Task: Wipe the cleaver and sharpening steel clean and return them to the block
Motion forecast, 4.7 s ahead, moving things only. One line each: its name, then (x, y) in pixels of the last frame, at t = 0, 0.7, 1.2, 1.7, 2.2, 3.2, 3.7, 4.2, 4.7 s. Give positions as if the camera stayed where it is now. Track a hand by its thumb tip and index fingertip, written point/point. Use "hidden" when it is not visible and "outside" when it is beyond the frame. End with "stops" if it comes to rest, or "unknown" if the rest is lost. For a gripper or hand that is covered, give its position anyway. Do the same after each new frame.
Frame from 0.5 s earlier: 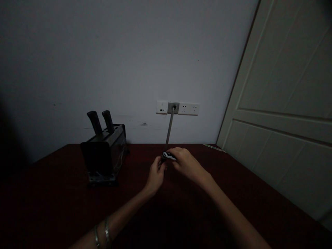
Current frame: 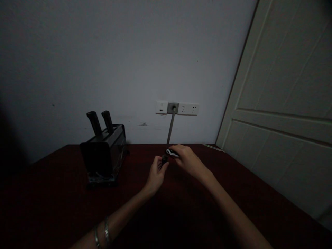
sharpening steel with black handle: (169, 141) (166, 141) (170, 141) (171, 142) (169, 142) (169, 142) (170, 142) (161, 142) (170, 142)
black and white cleaning cloth: (173, 154) (175, 153) (173, 152) (170, 157) (170, 159) (173, 153) (181, 150) (178, 151) (171, 154)
right hand: (175, 156)/(168, 154) (176, 155)/(168, 152) (175, 155)/(168, 152) (172, 159)/(168, 160) (167, 161)/(166, 162) (176, 156)/(169, 154) (175, 152)/(177, 155) (175, 153)/(174, 154) (172, 157)/(168, 157)

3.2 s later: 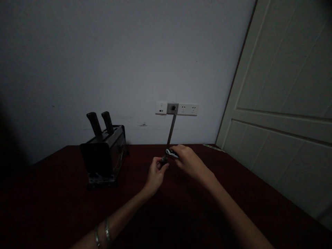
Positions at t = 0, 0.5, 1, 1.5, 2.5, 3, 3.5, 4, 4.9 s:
sharpening steel with black handle: (169, 142) (170, 142) (161, 142) (170, 142) (167, 143) (166, 143) (160, 143) (159, 139) (160, 137)
black and white cleaning cloth: (173, 154) (180, 150) (178, 151) (171, 154) (162, 165) (162, 162) (178, 151) (171, 168) (170, 175)
left hand: (168, 163)/(164, 161) (168, 164)/(163, 162) (165, 162)/(165, 159) (166, 163)/(163, 160) (164, 168)/(160, 165) (165, 167)/(160, 164) (163, 160)/(157, 158) (162, 156)/(156, 154) (162, 152)/(160, 150)
right hand: (176, 157)/(169, 154) (175, 153)/(177, 155) (175, 153)/(174, 154) (172, 157)/(168, 157) (166, 167)/(163, 167) (167, 164)/(160, 161) (172, 152)/(173, 153) (171, 169)/(170, 168) (153, 170)/(154, 166)

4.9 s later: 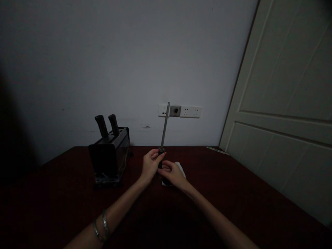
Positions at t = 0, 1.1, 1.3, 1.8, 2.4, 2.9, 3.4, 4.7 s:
sharpening steel with black handle: (163, 139) (173, 139) (172, 140) (165, 135) (159, 139) (146, 136) (131, 88) (98, 68)
left hand: (165, 154)/(163, 151) (172, 145)/(181, 140) (173, 148)/(178, 144) (168, 139)/(172, 138) (166, 130)/(166, 128) (151, 120)/(153, 111) (56, 90)/(74, 93) (89, 166)/(89, 162)

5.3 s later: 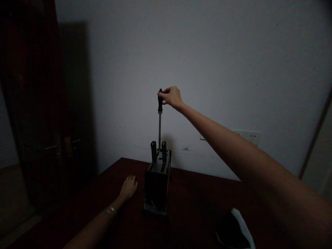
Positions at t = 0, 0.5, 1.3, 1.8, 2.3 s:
sharpening steel with black handle: (160, 122) (159, 127) (160, 131) (160, 139) (160, 147)
right hand: (158, 94)/(161, 96) (157, 101)/(159, 103) (158, 106)/(159, 108) (157, 115)/(160, 116) (156, 128)/(159, 129)

